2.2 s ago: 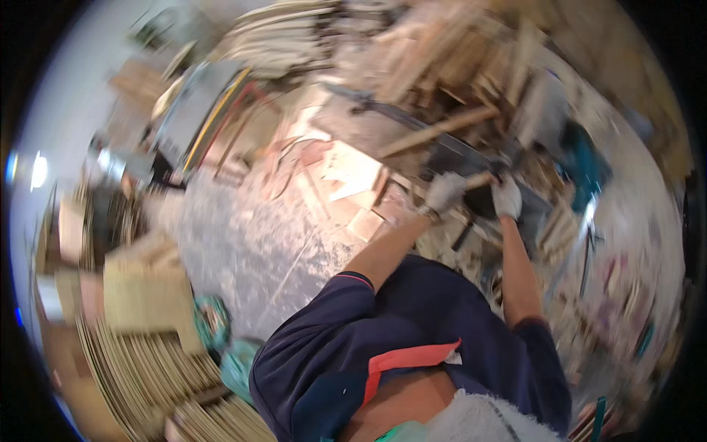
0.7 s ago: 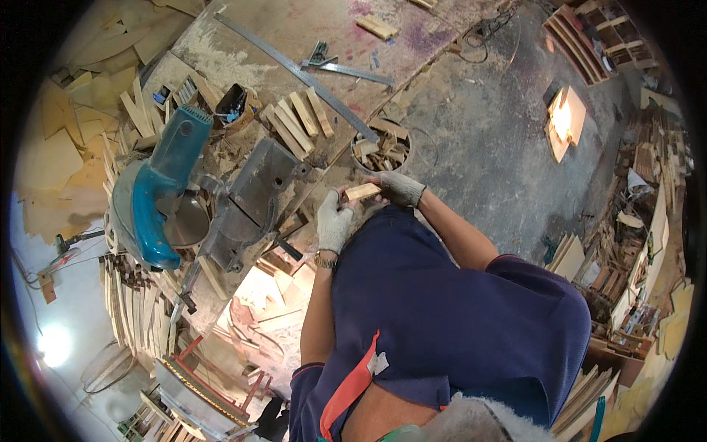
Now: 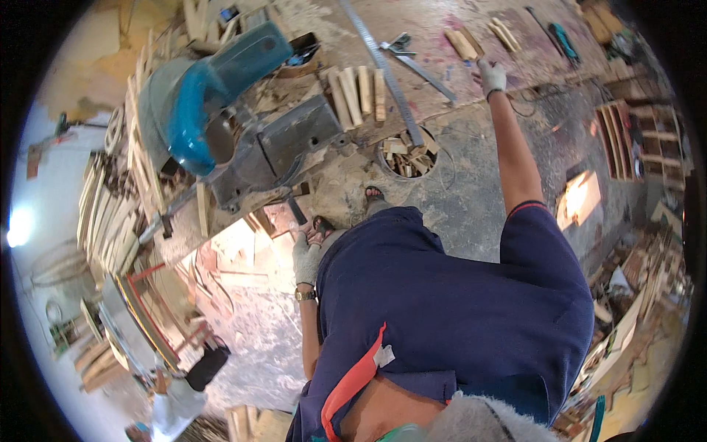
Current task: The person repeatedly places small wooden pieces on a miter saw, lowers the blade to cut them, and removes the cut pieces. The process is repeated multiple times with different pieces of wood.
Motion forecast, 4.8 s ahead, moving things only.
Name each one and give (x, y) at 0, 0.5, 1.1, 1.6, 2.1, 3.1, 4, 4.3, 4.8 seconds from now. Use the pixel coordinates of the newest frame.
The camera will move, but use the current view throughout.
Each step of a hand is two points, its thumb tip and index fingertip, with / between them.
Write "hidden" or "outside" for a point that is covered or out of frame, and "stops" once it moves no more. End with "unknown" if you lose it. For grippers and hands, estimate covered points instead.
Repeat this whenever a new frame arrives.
narrow pale wood stick: (380, 94) (381, 91) (328, 174) (266, 162) (261, 152) (258, 148) (257, 148) stops
left hand: (318, 235)/(311, 225) (309, 240)/(303, 232) (295, 185)/(293, 175) (256, 171)/(254, 169) (255, 161)/(249, 164) (250, 159)/(248, 159) (248, 159)/(247, 161) (246, 160)/(239, 164) (246, 155)/(231, 139)
right hand: (479, 60)/(481, 59) (381, 113)/(392, 110) (367, 160)/(360, 175) (301, 137)/(300, 133) (292, 120)/(298, 123) (294, 121)/(295, 119) (293, 122)/(295, 119) (291, 123)/(295, 125) (288, 123)/(294, 129)

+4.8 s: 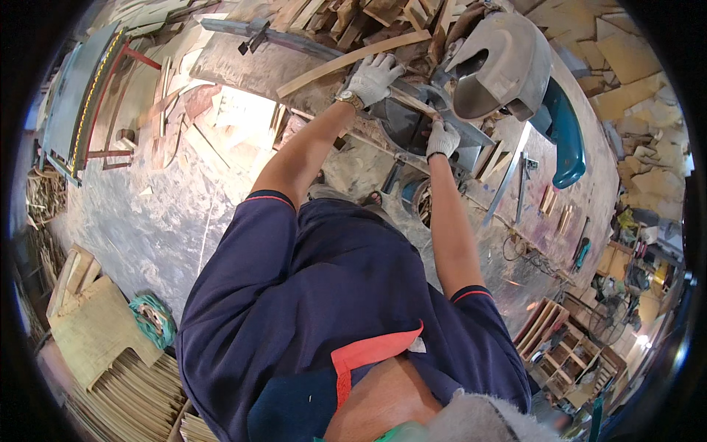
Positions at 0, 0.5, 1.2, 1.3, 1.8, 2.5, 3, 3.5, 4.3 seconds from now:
teal and silver miter saw head: (521, 88) (521, 88) (521, 88) (521, 88) (521, 88) (497, 119) (469, 138) (476, 118) (533, 94)
narrow pale wood stick: (411, 99) (419, 106) (433, 107) (434, 108) (426, 108) (423, 109) (417, 105) hidden hidden
left hand: (389, 90)/(399, 67) (404, 100)/(413, 89) (426, 94)/(424, 86) (426, 95)/(425, 87) (415, 96)/(421, 86) (405, 93)/(415, 85) (399, 96)/(411, 87) (391, 102)/(400, 83) (305, 170)/(298, 163)
right hand: (437, 114)/(432, 120) (438, 117)/(433, 121) (445, 115)/(443, 119) (447, 116)/(443, 120) (471, 136)/(468, 134) (510, 179)/(525, 157) (443, 196)/(460, 192) (463, 182)/(482, 172) (420, 123)/(421, 113)

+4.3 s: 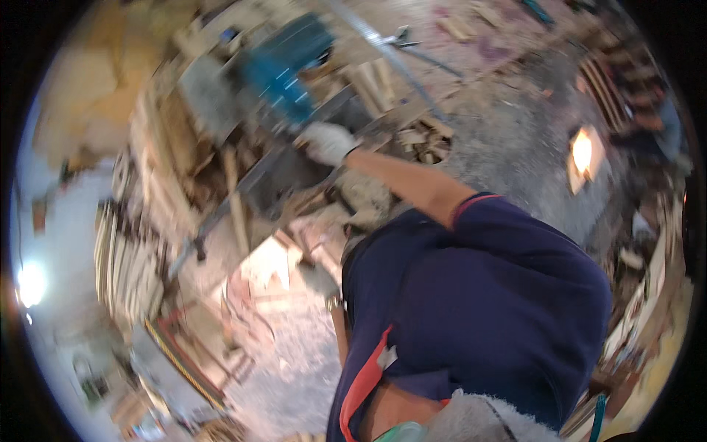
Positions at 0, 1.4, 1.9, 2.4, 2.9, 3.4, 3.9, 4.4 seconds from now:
narrow pale wood stick: hidden (340, 205) (407, 165) (461, 24) (467, 15) stops
wood stick with brown side: (384, 80) (384, 80) (384, 80) (384, 80) (383, 76) (408, 78) (414, 79) (415, 80)
left hand: (314, 259)/(307, 261) (333, 221)/(328, 224) (388, 199)/(375, 199) (381, 212)/(370, 205) (377, 215)/(366, 214) (370, 213)/(358, 209) (372, 211)/(360, 206) (370, 219)/(361, 222)
right hand: (311, 150)/(303, 144) (424, 170)/(429, 168) (418, 155)/(412, 157) (450, 55)/(449, 56) (377, 105)/(384, 97) (407, 100)/(406, 101) (423, 92)/(430, 85) (399, 115)/(404, 110)

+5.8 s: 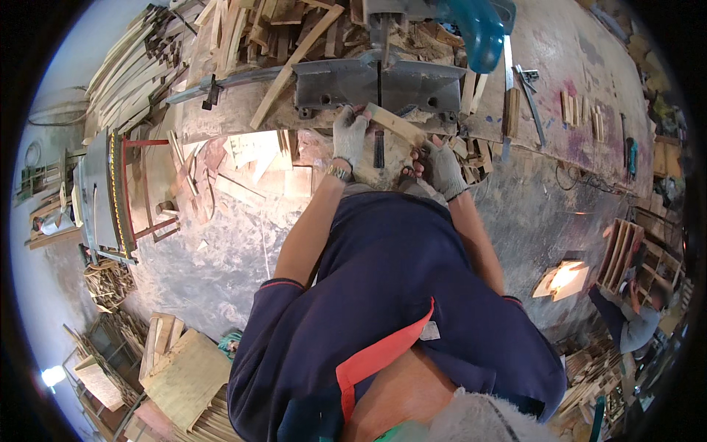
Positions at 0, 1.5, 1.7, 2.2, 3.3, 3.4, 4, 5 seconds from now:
teal and silver miter saw head: (453, 17) (453, 17) (453, 17) (453, 17) outside (405, 5) (431, 69) (422, 10)
wide pale wood block: (395, 124) (356, 78) stops
left hand: (368, 110)/(369, 107) (353, 84)/(348, 86) (353, 84)/(348, 87) (350, 80)/(346, 84) (357, 75)/(361, 56) (357, 76)/(361, 57) (355, 80)/(360, 63) (353, 92)/(345, 77)
right hand: (435, 135)/(411, 141) (404, 83)/(405, 81) (405, 83)/(405, 81) (403, 80)/(405, 78) outside (468, 14)/outside (440, 148)/(456, 136) (465, 22)/(461, 12)

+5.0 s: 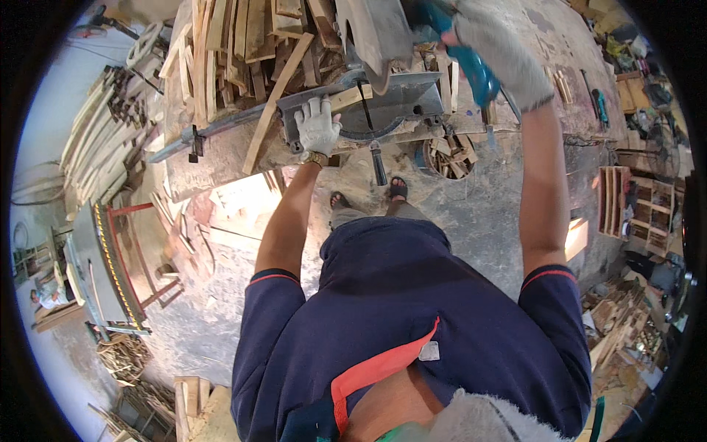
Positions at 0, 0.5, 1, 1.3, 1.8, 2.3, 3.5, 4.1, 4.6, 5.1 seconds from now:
teal and silver miter saw head: (414, 28) (444, 22) stops
wide pale wood block: (344, 98) (306, 208) (330, 217) (366, 185) (441, 171) (523, 96) (513, 79) stops
wood stick with brown side: (488, 102) (488, 102) (488, 102) (488, 102) (488, 102) (488, 102) (398, 129) (346, 100) (359, 91) (362, 89)
left hand: (337, 117)/(326, 104) (321, 201)/(301, 201) (322, 212)/(314, 219) (361, 183)/(346, 183) (424, 176)/(415, 155) (394, 177)/(386, 165) (379, 148)/(374, 143) (328, 120)/(312, 111) (326, 108)/(324, 107) (327, 108)/(325, 105)
right hand: (448, 32)/(439, 22) (359, 97)/(372, 94) (411, 168)/(414, 174) (448, 175)/(451, 180) (446, 162)/(435, 168) (519, 104)/(514, 104) (411, 149)/(401, 144) (411, 154)/(409, 148) (382, 91)/(385, 87) (386, 89)/(389, 85)

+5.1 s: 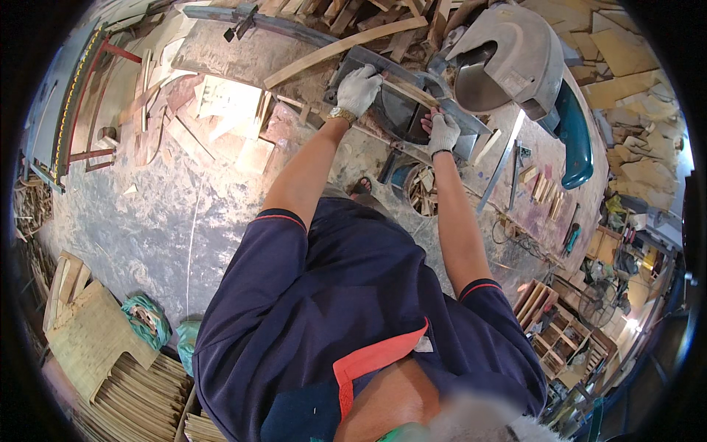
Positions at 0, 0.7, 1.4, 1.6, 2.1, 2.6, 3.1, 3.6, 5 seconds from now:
teal and silver miter saw head: (527, 86) (527, 86) (527, 86) (529, 84) (480, 117) (469, 124) (495, 113) (549, 105) (549, 105)
wood stick with brown side: (407, 91) (408, 91) (411, 95) (412, 95) (406, 100) (399, 99) (391, 90) (336, 122) (377, 190)
left hand: (378, 85)/(379, 81) (383, 86)/(380, 79) (383, 84)/(380, 78) (384, 85)/(381, 77) (381, 86)/(385, 80) (378, 87)/(383, 81) (380, 91)/(380, 77) (336, 143)/(336, 133) (393, 204)/(398, 189)
right hand: (433, 107)/(436, 106) (432, 108)/(433, 107) (550, 131)/(537, 120) (581, 110)/(572, 102) (467, 189)/(479, 177) (442, 192)/(457, 184) (493, 171)/(502, 156) (453, 108)/(461, 101) (429, 206)/(412, 204)

